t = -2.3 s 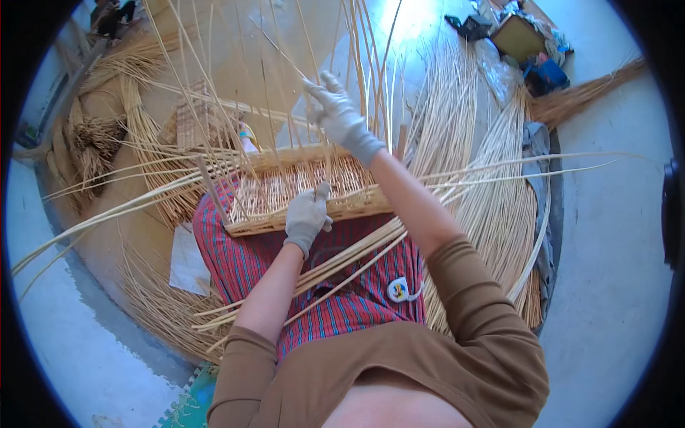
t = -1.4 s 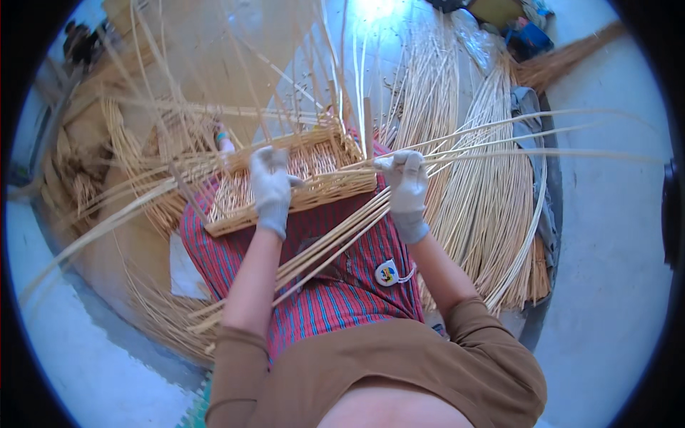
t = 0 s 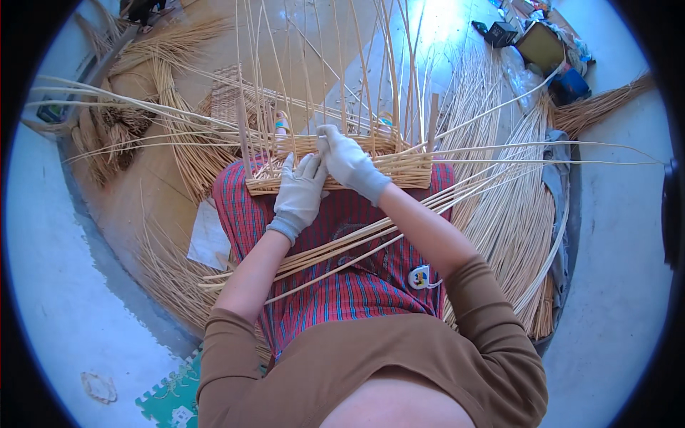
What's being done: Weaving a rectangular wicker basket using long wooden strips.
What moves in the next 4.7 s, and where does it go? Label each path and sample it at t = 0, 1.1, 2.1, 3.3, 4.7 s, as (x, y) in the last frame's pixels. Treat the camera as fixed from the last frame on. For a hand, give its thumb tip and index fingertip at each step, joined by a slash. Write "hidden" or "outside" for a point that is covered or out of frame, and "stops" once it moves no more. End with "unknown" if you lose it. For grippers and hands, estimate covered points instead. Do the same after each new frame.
rectangular wicker basket: (340, 164) (334, 163) (330, 170) stops
small bunch of wicker strips: (359, 238) (359, 238) (359, 238) (333, 256) (341, 245)
left hand: (326, 190)/(326, 160) (304, 196)/(298, 167) (378, 183)/(389, 155) (299, 263)/(298, 256) (259, 233)/(257, 235)
right hand: (320, 141)/(321, 133) (326, 174)/(327, 137) (391, 191)/(396, 150) (378, 237)/(375, 225) (357, 205)/(359, 199)

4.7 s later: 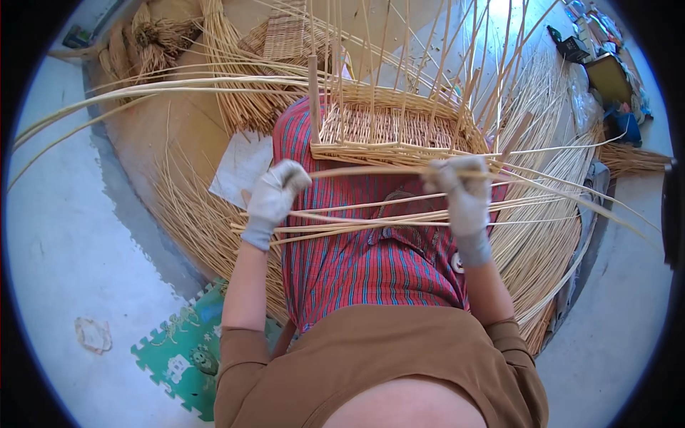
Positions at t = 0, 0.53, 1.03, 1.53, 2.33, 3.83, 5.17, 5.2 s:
rectangular wicker basket: (398, 131) (404, 126) (404, 127) (395, 130) (401, 131) (412, 141) (406, 136) (406, 136)
long wicker strip: (449, 171) (477, 185) (491, 170) (400, 42) (518, 164) (559, 183) hidden hidden
left hand: (306, 182)/(302, 183) (316, 148)/(310, 131) (361, 159)/(356, 144) (355, 131)/(356, 146) (406, 143)/(401, 145) (460, 151)/(449, 154) (273, 151)/(274, 138) (274, 151)/(269, 136)
right hand: (436, 181)/(439, 176) (459, 179)/(466, 178) (455, 163)/(461, 161) (387, 51)/(400, 17) (481, 151)/(488, 151) (527, 170)/(524, 160) (408, 181)/(369, 186) (390, 194)/(357, 191)

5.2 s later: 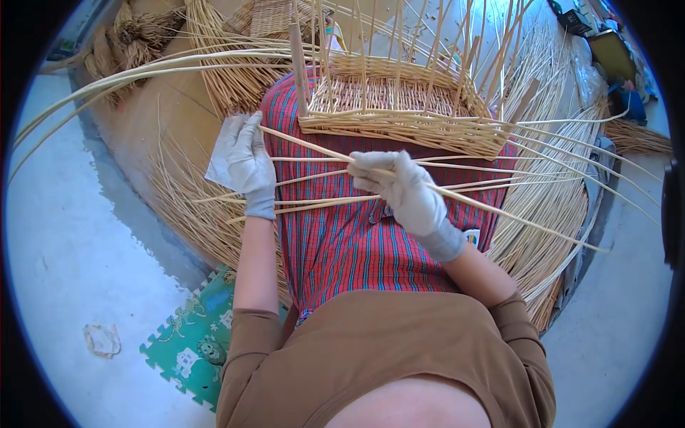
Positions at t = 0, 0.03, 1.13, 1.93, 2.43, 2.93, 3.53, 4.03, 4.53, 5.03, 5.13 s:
long wicker strip: (433, 188) (433, 192) (379, 323) (320, 294) (410, 276) (470, 118) (411, 38) (490, 103) (396, 12) (546, 144) (553, 150)
left hand: (261, 130)/(261, 116) (262, 130)/(255, 115) (254, 104)/(261, 95) (304, 134)/(303, 112) (280, 77)/(300, 113) (318, 112)/(316, 113) (329, 127)/(319, 119) (330, 108)/(310, 117) (380, 115)/(371, 128) (380, 106)/(367, 93) (417, 110)/(409, 98)
right hand: (406, 151)/(363, 158) (387, 167)/(351, 165) (252, 252)/(243, 235) (283, 225)/(265, 195) (345, 217)/(338, 202) (410, 128)/(419, 126) (377, 70)/(387, 37) (435, 107)/(434, 103) (403, 51)/(413, 18) (487, 131)/(493, 127) (505, 136)/(516, 135)

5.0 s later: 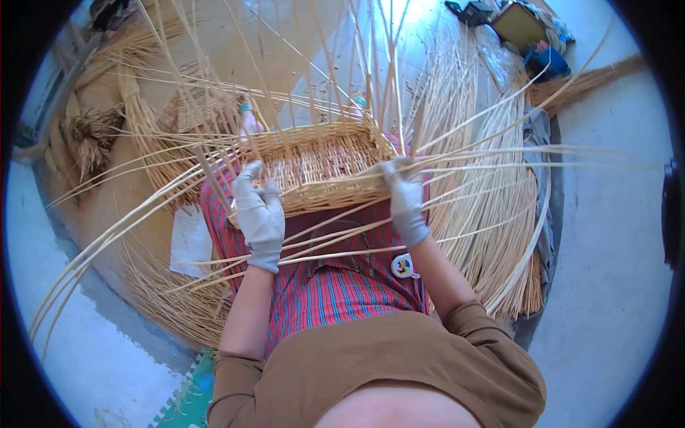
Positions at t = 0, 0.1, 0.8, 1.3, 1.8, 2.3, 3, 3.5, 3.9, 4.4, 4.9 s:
rectangular wicker basket: (316, 168) (317, 174) (320, 172) (314, 178) (317, 179) (313, 177) (341, 170) (306, 175) (306, 175) (306, 175) (308, 168)
long wicker strip: (449, 154) (459, 155) (466, 159) (399, 88) (448, 133) (496, 117) (397, 131) hidden hidden hidden hidden
long wicker strip: hidden hidden hidden hidden hidden hidden hidden (333, 251) (330, 235) (373, 179) (393, 177)
left hand: (287, 180)/(275, 171) (319, 173)/(311, 164) (347, 153)/(322, 149) (382, 158)/(379, 169) (392, 197)/(402, 149) (389, 196)/(395, 144) (430, 102)/(406, 70) (291, 294)/(292, 279) (245, 291)/(237, 279) (240, 224)/(235, 219) (241, 216)/(230, 202)
right hand: (388, 167)/(393, 161) (408, 164)/(419, 158) (421, 161)/(418, 155) (414, 98)/(413, 87) (466, 113)/(463, 104) (477, 127)/(469, 111) (389, 142)/(403, 142) (357, 250)/(353, 244) (357, 234)/(357, 229) (364, 186)/(367, 181) (355, 176)/(361, 178)

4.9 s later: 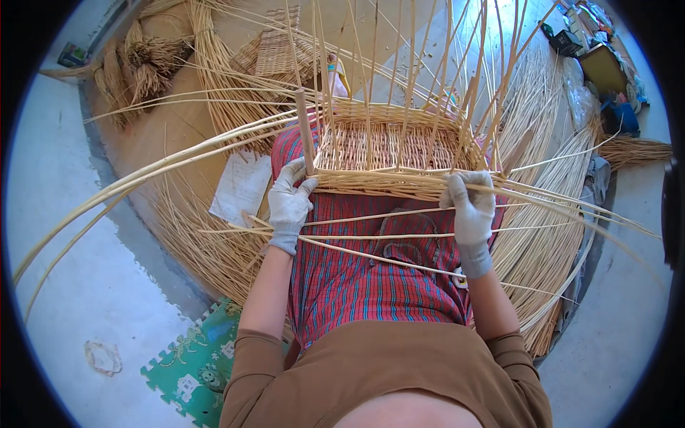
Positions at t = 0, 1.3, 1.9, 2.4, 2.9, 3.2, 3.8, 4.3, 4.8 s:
rectangular wicker basket: (398, 150) (401, 153) (402, 153) (403, 158) (413, 159) stops
small bunch of wicker strips: (385, 236) (385, 236) (385, 236) (385, 236) (385, 236) (385, 236) (385, 236) (366, 226) (359, 224)
long wicker strip: (487, 189) (418, 116) (503, 179) (462, 80) (527, 186) (511, 127) hidden hidden hidden
left hand: (315, 180)/(305, 161) (358, 161)/(352, 173) (346, 145)/(342, 150) (407, 160)/(402, 171) (410, 144)/(399, 144) (458, 161)/(450, 169) (431, 191)/(428, 166) (287, 237)/(283, 220) (272, 236)/(269, 234)
right hand: (455, 176)/(459, 181) (399, 106)/(404, 97) (474, 164)/(473, 163) (452, 116)/(454, 91) (506, 173)/(505, 171) (495, 144)/(506, 126) (484, 225)/(477, 222) (435, 246)/(434, 228) (409, 247)/(407, 240)

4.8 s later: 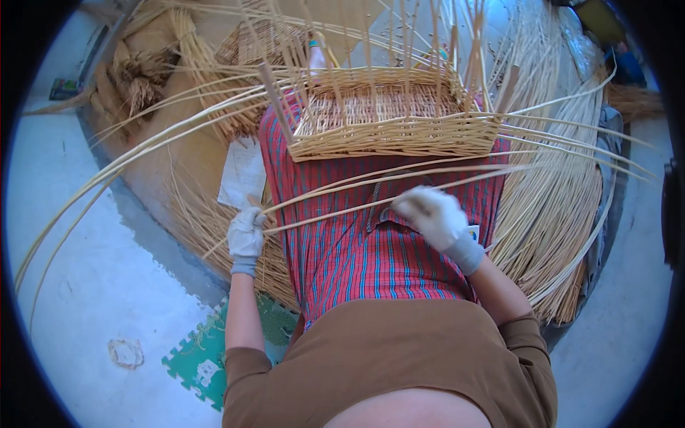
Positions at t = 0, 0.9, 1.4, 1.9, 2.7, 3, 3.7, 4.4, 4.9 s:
small bunch of wicker strips: (359, 190) (541, 162) (569, 292) (597, 250) (597, 250) (597, 250) hidden hidden hidden
long wicker strip: hidden hidden hidden hidden (549, 198) (521, 169) (370, 323) (448, 120) (407, 98)
left hand: (268, 212)/(265, 211) (442, 245)/(447, 230) (466, 233)/(470, 230) (467, 227)/(472, 225) (495, 233)/(495, 205) (351, 196)/(367, 185) (287, 153)/(284, 133) (254, 106)/(291, 124) (318, 140)/(310, 130)
right hand: (403, 206)/(401, 199) (522, 188)/(518, 166) (524, 305)/(527, 303) (518, 311)/(527, 310) (529, 212)/(529, 205) (448, 173)/(437, 174) (297, 266)/(289, 254) (385, 123)/(395, 120) (364, 98)/(376, 80)

